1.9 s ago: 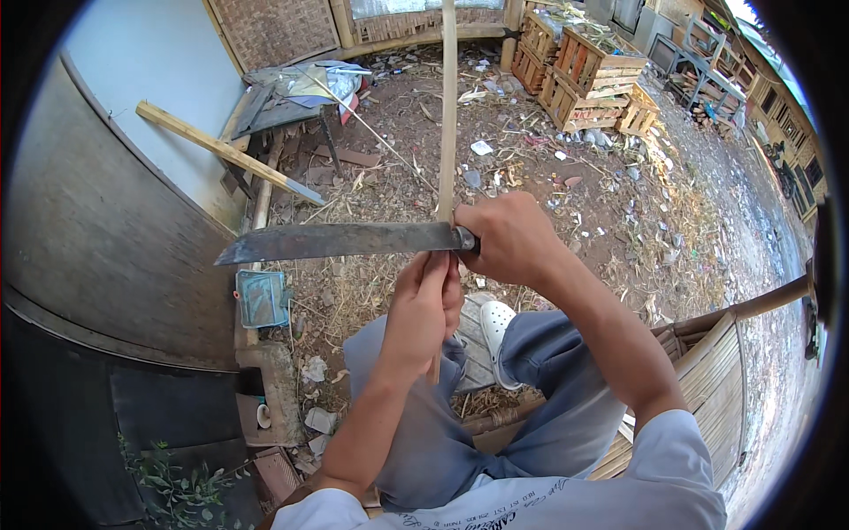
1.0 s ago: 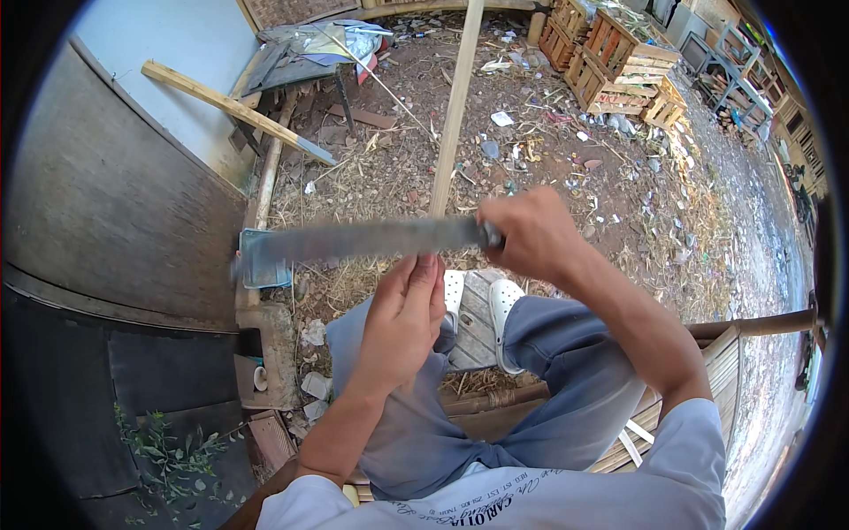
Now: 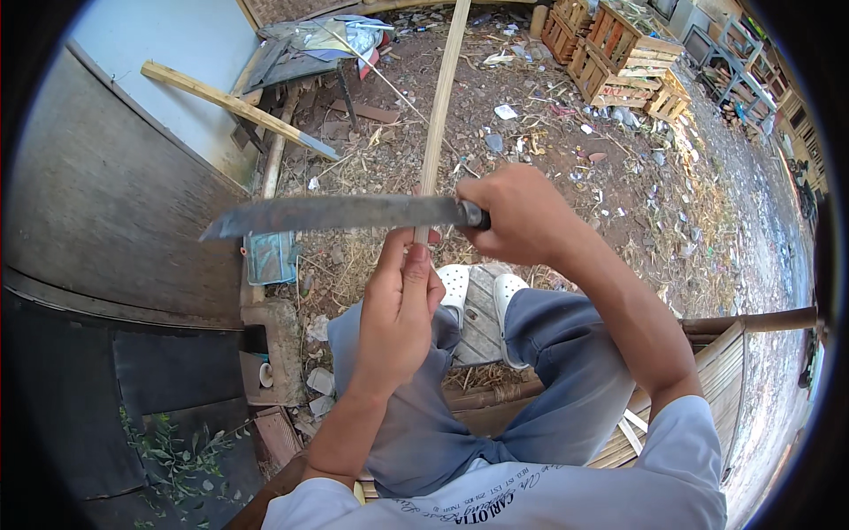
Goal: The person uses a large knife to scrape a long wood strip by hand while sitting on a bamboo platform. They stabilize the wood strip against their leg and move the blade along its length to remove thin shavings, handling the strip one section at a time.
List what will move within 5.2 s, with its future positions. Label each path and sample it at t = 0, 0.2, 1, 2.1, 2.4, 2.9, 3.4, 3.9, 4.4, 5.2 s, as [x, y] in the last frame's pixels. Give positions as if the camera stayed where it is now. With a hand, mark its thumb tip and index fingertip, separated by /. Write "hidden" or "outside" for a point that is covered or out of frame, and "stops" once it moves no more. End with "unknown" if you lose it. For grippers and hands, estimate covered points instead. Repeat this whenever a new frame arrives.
large knife with black handle: [371, 211] [468, 104] [490, 81] [377, 201] [396, 175] [382, 230] [440, 105] [387, 195] [419, 162] [383, 212]
long thin wood strip: [430, 179] [433, 177] [432, 186] [423, 173] [431, 200] [434, 190] [447, 202] [439, 202] [451, 210] [442, 195]
left hand: [421, 242]/[440, 235] [425, 244]/[443, 234] [427, 239]/[446, 225] [418, 248]/[431, 259] [424, 248]/[435, 260] [431, 258]/[440, 277] [435, 252]/[462, 252] [428, 236]/[447, 253] [445, 253]/[453, 273] [439, 259]/[444, 280]
right hand: [469, 220]/[475, 210] [476, 163]/[490, 174] [470, 96]/[457, 135] [438, 232]/[490, 220] [448, 212]/[502, 213] [443, 236]/[489, 231] [461, 156]/[454, 184] [468, 243]/[474, 228] [504, 217]/[503, 206] [484, 228]/[487, 225]

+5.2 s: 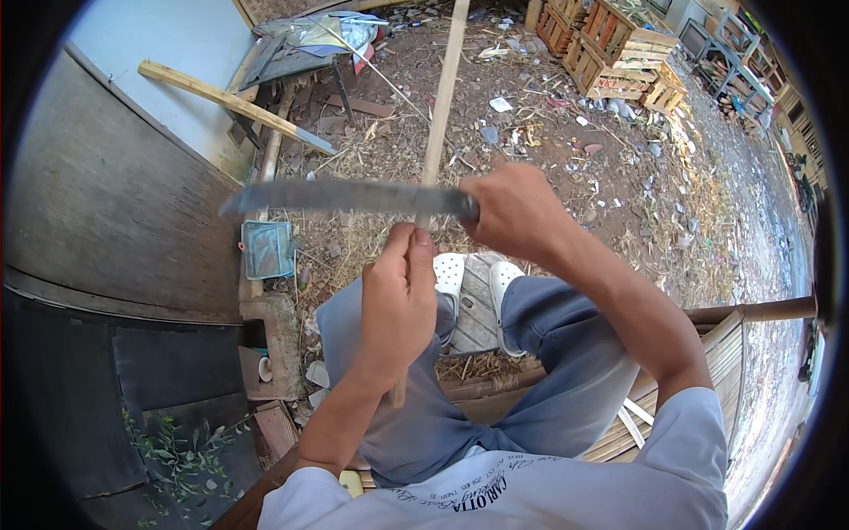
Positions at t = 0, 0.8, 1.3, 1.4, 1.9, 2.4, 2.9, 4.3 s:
large knife with black handle: [374, 197] [370, 233] [387, 203] [380, 218] [419, 142] [525, 78] [546, 82] [394, 228]
long thin wood strip: [430, 178] [434, 190] [431, 190] [431, 193] [439, 209] [450, 205] [473, 201] [449, 226]
left hand: [428, 239]/[433, 261] [427, 242]/[431, 265] [414, 235]/[427, 260] [418, 233]/[430, 259] [424, 242]/[433, 270] [431, 235]/[446, 264] [462, 238]/[471, 266] [444, 219]/[444, 262]
right hand: [472, 211]/[476, 209] [468, 224]/[474, 223] [474, 220]/[477, 216] [471, 226]/[475, 219] [484, 179]/[491, 180] [509, 98]/[488, 125] [502, 103]/[496, 117] [494, 203]/[496, 199]

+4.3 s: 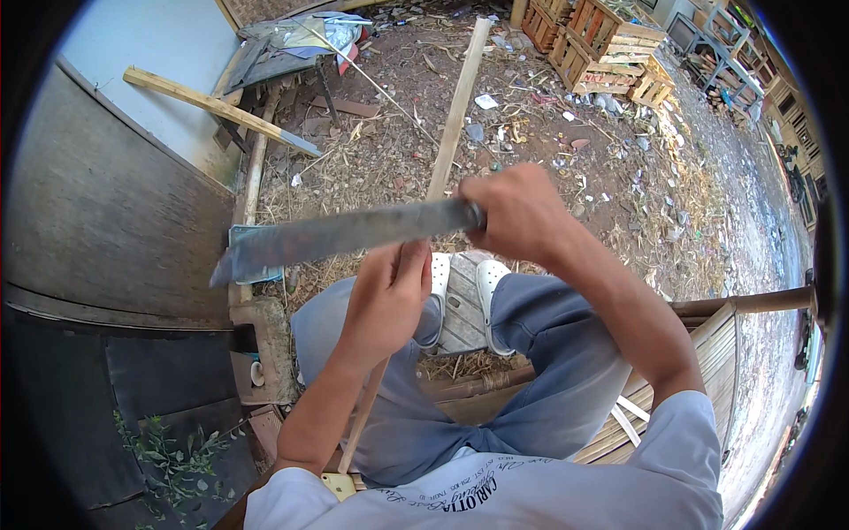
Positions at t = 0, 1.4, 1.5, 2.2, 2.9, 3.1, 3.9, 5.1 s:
large knife with black handle: [374, 228] [403, 138] [398, 135] [537, 67] [428, 102] [382, 144] [401, 117] [632, 82]
long thin wood strip: [427, 225] [418, 231] [420, 236] [435, 233] [396, 271] [403, 268] [407, 289] [484, 234]
left hand: [421, 219]/[423, 263] [419, 234]/[428, 270] [421, 235]/[427, 272] [429, 234]/[438, 268] [408, 211]/[425, 236] [421, 217]/[428, 243] [425, 228]/[427, 257] [448, 272]/[462, 288]
right hand: [476, 200]/[478, 195] [471, 181]/[483, 185] [472, 184]/[483, 185] [504, 99]/[500, 129] [448, 193]/[458, 199] [470, 194]/[475, 185] [467, 170]/[479, 168] [592, 65]/[576, 68]

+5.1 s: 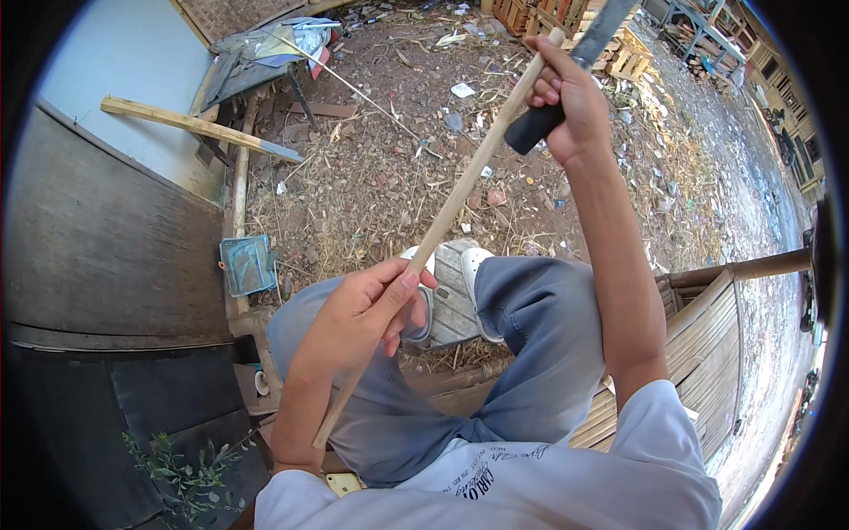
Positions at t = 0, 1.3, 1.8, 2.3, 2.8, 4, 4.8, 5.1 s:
large knife with black handle: [588, 50] [415, 76] [345, 189] [432, 91] [369, 128] [339, 182] [355, 159] [491, 53]
long thin wood strip: [442, 225] [388, 178] [407, 154] [373, 137] [216, 245] [357, 223] [359, 242] [370, 251]
left hand: [409, 267]/[427, 282] [376, 225]/[396, 247] [386, 237]/[396, 257] [379, 213]/[398, 210] [298, 203]/[301, 203] [363, 212]/[370, 231] [366, 213]/[377, 240] [372, 231]/[382, 256]
right hand: [543, 39]/[526, 44] [456, 150]/[468, 136] [437, 189]/[447, 177] [400, 131]/[398, 142] [382, 180]/[397, 186] [414, 200]/[421, 185] [432, 179]/[443, 174] [497, 100]/[510, 107]

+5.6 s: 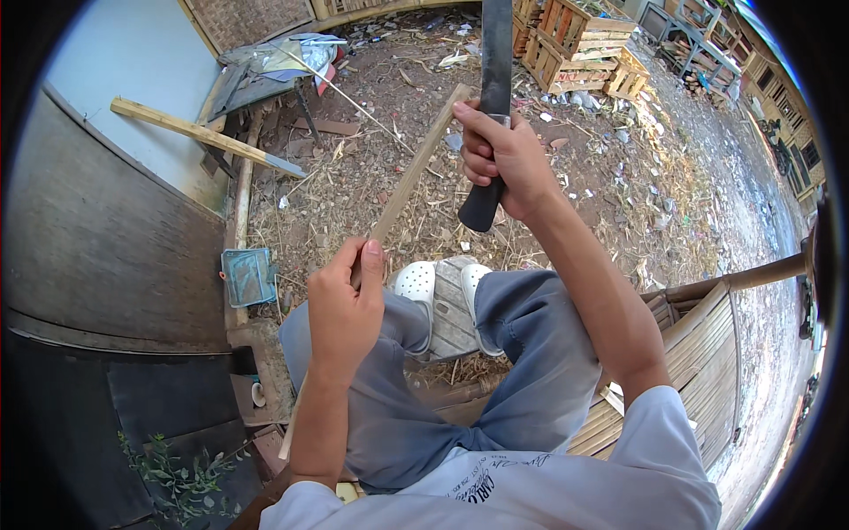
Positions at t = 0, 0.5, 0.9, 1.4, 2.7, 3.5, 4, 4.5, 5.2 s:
large knife with black handle: [495, 86] [358, 155] [347, 206] [407, 112] [372, 155] [373, 142] [445, 127] [636, 128] [659, 272]
long thin wood strip: [363, 258] [347, 265] [347, 272] [341, 283] [359, 291] [357, 295] [366, 289] [416, 233] [429, 313]
left hand: [376, 237]/[380, 252] [367, 223]/[376, 243] [369, 230]/[377, 258] [367, 233]/[374, 265] [377, 240]/[384, 277] [376, 248]/[384, 276] [384, 244]/[389, 260] [273, 346]/[270, 336] [269, 341]/[263, 329]
right hand: [462, 99]/[461, 113] [405, 217]/[424, 212] [431, 213]/[430, 195] [454, 169]/[457, 170] [436, 197]/[443, 201] [433, 198]/[439, 206] [415, 167]/[420, 178] [621, 110]/[609, 108] [648, 268]/[643, 257]

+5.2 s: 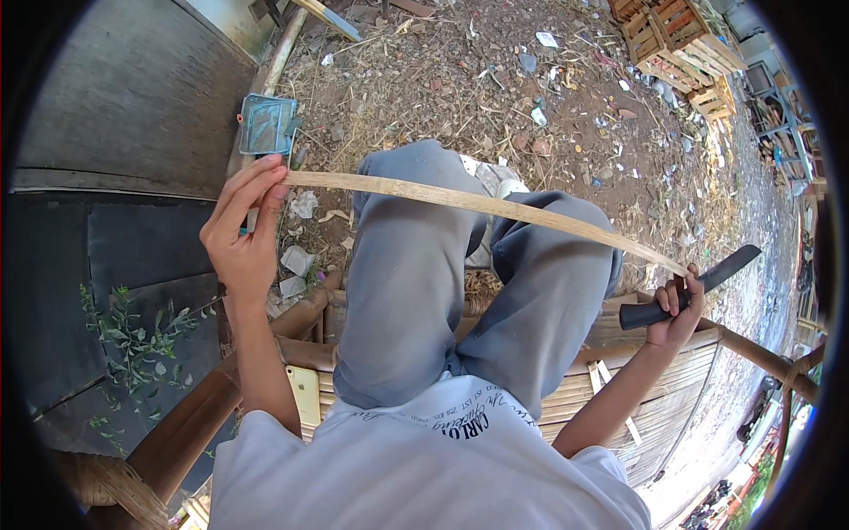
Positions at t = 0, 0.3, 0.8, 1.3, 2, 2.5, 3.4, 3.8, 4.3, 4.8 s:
large knife with black handle: [700, 284] [676, 280] [695, 290] [688, 291] [728, 288] [755, 273] [756, 265] [749, 270] [749, 274] [729, 266]
long thin wood strip: [494, 207] [484, 212] [465, 237] [452, 238] [519, 355] [522, 339] [520, 344] [512, 347] [524, 355] [569, 245]
left hand: [283, 182]/[281, 165] [294, 195]/[296, 171] [248, 181]/[253, 158] [214, 167]/[222, 158] [217, 160]/[218, 150] [284, 34]/[317, 21] [297, 1]/outside [294, 2]/outside [233, 3]/outside [134, 119]/[128, 130]
right hand: [694, 273]/[693, 260] [668, 267]/[664, 257] [693, 283]/[690, 274] [706, 289]/[702, 281] [746, 290]/[739, 285] [766, 269]/[756, 266] [771, 255]/[756, 249] [773, 253]/[759, 252] [773, 271]/[762, 265] [749, 245]/[736, 226]

